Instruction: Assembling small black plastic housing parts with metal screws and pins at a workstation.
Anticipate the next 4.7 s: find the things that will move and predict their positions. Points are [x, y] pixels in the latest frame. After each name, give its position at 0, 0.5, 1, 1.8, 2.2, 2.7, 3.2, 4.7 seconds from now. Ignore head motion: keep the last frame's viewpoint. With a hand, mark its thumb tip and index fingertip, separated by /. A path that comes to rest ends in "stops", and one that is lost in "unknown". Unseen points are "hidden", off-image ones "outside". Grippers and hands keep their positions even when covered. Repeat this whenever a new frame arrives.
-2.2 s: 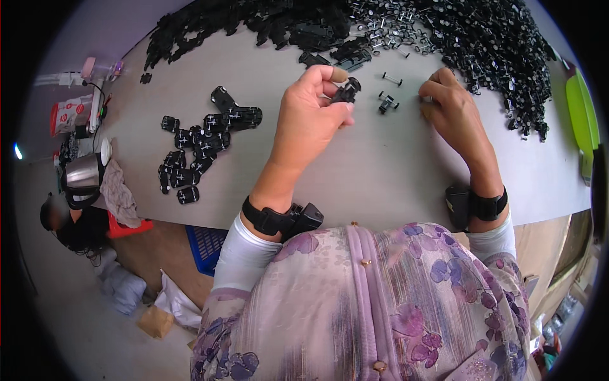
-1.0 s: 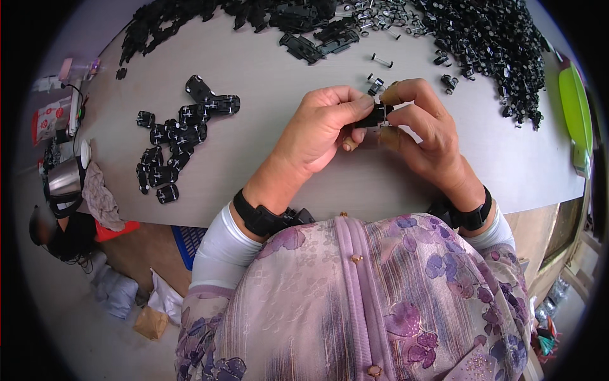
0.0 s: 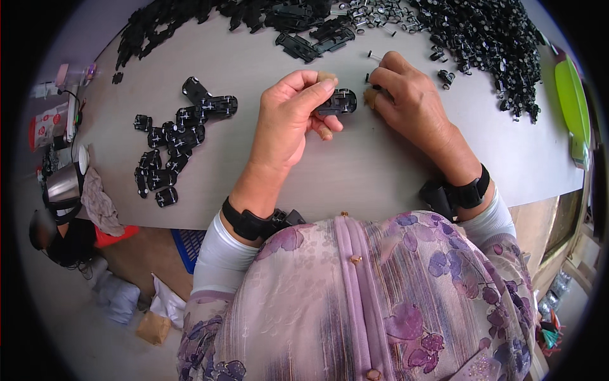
black toy car chassis: [333, 102] [348, 101] [354, 105] [353, 108] [356, 115] [230, 111] [259, 134] [259, 134]
black toy car chassis: [297, 47] [297, 47] [297, 47] [297, 47] [297, 47] [297, 47] [303, 54] [361, 106]
metal axle with black wheels: hidden [392, 95] [366, 94] [360, 103] [351, 108] hidden hidden hidden
metal axle with black wheels: [375, 57] [375, 57] [375, 57] [375, 57] [375, 57] hidden hidden [370, 108]
left hand: [331, 82]/[337, 85] [333, 87]/[346, 82] [342, 83]/[360, 86] [350, 92]/[349, 111] [361, 112]/[350, 118] [222, 107]/[206, 103] [299, 56]/[290, 39] [362, 88]/[365, 93]
right hand: [373, 86]/[377, 77] [404, 98]/[403, 89] [389, 104]/[380, 97] [380, 112]/[375, 111] [373, 121]/[367, 112] [388, 70]/[379, 65] [395, 92]/[385, 79] [441, 81]/[442, 68]

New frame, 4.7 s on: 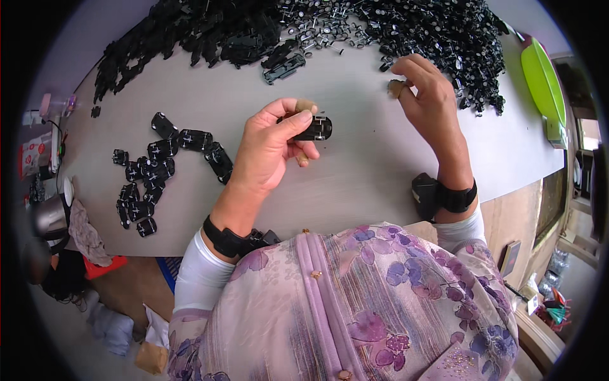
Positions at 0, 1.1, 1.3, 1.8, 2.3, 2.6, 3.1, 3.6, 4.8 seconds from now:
black toy car chassis: [309, 128] [314, 120] [307, 122] [311, 129] [228, 153] [206, 142] stops
black toy car chassis: [284, 68] [284, 68] [284, 68] [284, 68] [284, 68] [284, 68] [295, 84] [296, 106] [307, 122]
metal axle with black wheels: hidden [339, 103] [311, 120] [317, 125] hidden hidden hidden hidden hidden
metal axle with black wheels: hidden hidden hidden hidden hidden [335, 63] [341, 84] hidden [320, 121]
left hand: [308, 110]/[314, 114] [294, 99]/[320, 108] [294, 105]/[318, 111] [307, 119]/[309, 128] [236, 146]/[218, 154] [190, 130]/[173, 129] [289, 90]/[283, 79] [295, 106]/[295, 97] [299, 114]/[304, 119]
right hand: [390, 89]/[389, 76] [360, 108]/[347, 102] [338, 128]/[325, 122] [335, 131]/[329, 131] [344, 68]/[338, 61] [344, 69]/[341, 64] [353, 97]/[346, 91] [347, 105]/[340, 95] [351, 105]/[354, 88]

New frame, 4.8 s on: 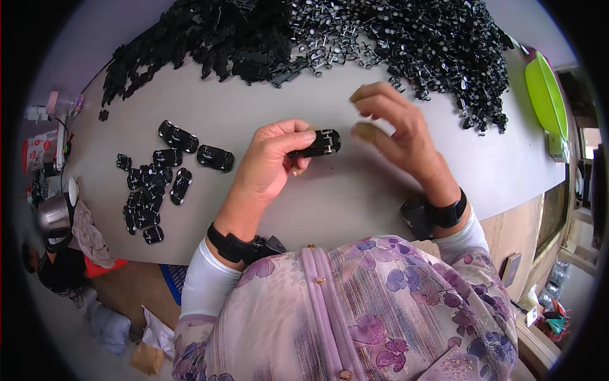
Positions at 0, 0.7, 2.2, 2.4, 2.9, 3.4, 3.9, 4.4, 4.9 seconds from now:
black toy car chassis: [317, 144] [322, 136] [244, 149] [199, 139] hidden hidden hidden hidden hidden
pile of assembled black chassis: [155, 183] [155, 183] [155, 183] [155, 183] [140, 219] [134, 237] hidden hidden hidden
black toy car chassis: [124, 162] [124, 162] [124, 162] [124, 162] [124, 162] [124, 162] [122, 189] hidden hidden
left hand: [309, 134]/[313, 139] [308, 120]/[324, 124] [248, 148]/[230, 156] [208, 142]/[177, 125] [162, 194]/[146, 179] [142, 240]/[130, 241] [142, 193]/[129, 184] [135, 240]/[131, 239] [256, 82]/[263, 60]
right hand: [359, 127]/[363, 110] [384, 104]/[381, 95] [349, 141]/[339, 131] [350, 139]/[345, 135] [350, 136]/[346, 131] [353, 131]/[351, 127] [352, 134]/[352, 128] [339, 78]/[332, 67] [351, 94]/[346, 90]

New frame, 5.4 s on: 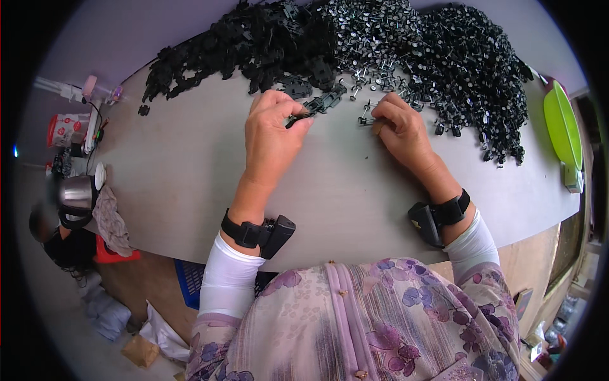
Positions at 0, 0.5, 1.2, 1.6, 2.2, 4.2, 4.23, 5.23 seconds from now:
black toy car chassis: [300, 118] [327, 150] [333, 151] [340, 161] [344, 179] [341, 163] stops
metal axle with black wheels: [366, 121] [370, 122] [382, 149] [367, 165] [361, 174] hidden hidden hidden
left hand: [303, 123]/[299, 112] [330, 139]/[334, 135] [325, 140]/[330, 135] [338, 145]/[348, 144] [352, 155]/[350, 168] [344, 155]/[354, 151] [343, 155]/[354, 151] [348, 154]/[348, 164]
right hand: [380, 122]/[377, 115] [371, 129]/[370, 115] [385, 154]/[383, 142] [369, 178]/[368, 160] [363, 184]/[366, 182] [372, 163]/[365, 158] [364, 166]/[357, 162] [362, 171]/[353, 158]

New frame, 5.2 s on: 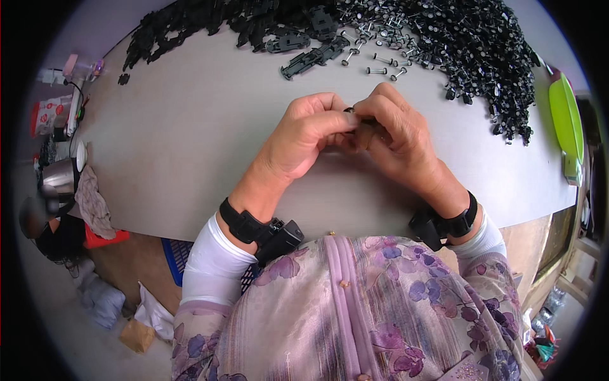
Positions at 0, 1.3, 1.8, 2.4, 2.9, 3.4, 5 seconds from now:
black toy car chassis: [352, 118] [205, 119] stops
black toy car chassis: [301, 64] [330, 84] [352, 113] [360, 126] [352, 119] [353, 120] [225, 137]
metal axle with black wheels: hidden [387, 96] [368, 111] [369, 127] [362, 120] hidden hidden
metal axle with black wheels: hidden hidden hidden hidden [430, 101] [413, 103] hidden
left hand: [354, 108]/[353, 121] [324, 90]/[321, 87] [354, 116]/[352, 113] [356, 126]/[353, 126] [350, 118]/[355, 115] [350, 94]/[362, 111] [231, 130]/[217, 131]
right hand: [368, 130]/[359, 113] [387, 107]/[388, 93] [373, 125]/[375, 113] [378, 134]/[383, 115] [438, 101]/[439, 96] [428, 115]/[421, 104] [379, 76]/[380, 73]

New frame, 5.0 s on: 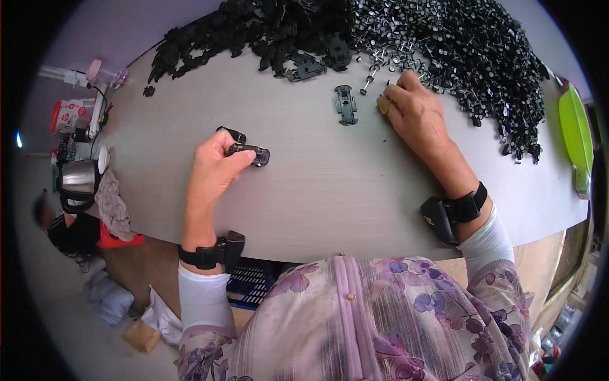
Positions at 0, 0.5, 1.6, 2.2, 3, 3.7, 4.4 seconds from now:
black toy car chassis: [345, 105] [345, 99] [360, 133] [372, 149] [369, 140] [368, 142] [363, 147]
metal axle with black wheels: [384, 93] hidden [372, 131] [381, 151] [371, 142] hidden hidden
metal axle with black wheels: hidden hidden hidden hidden [459, 129] [386, 141] [369, 146]
left hand: [255, 149]/[241, 149] [342, 107]/[329, 101] [363, 136]/[360, 132] [367, 137]/[366, 140] [357, 131]/[362, 133] [352, 111]/[375, 132] [364, 132]/[365, 146]
right hand: [393, 101]/[394, 99] [398, 130]/[393, 118] [391, 141]/[393, 130] [374, 162]/[377, 142] [463, 133]/[461, 129] [402, 149]/[400, 143] [377, 160]/[378, 152]

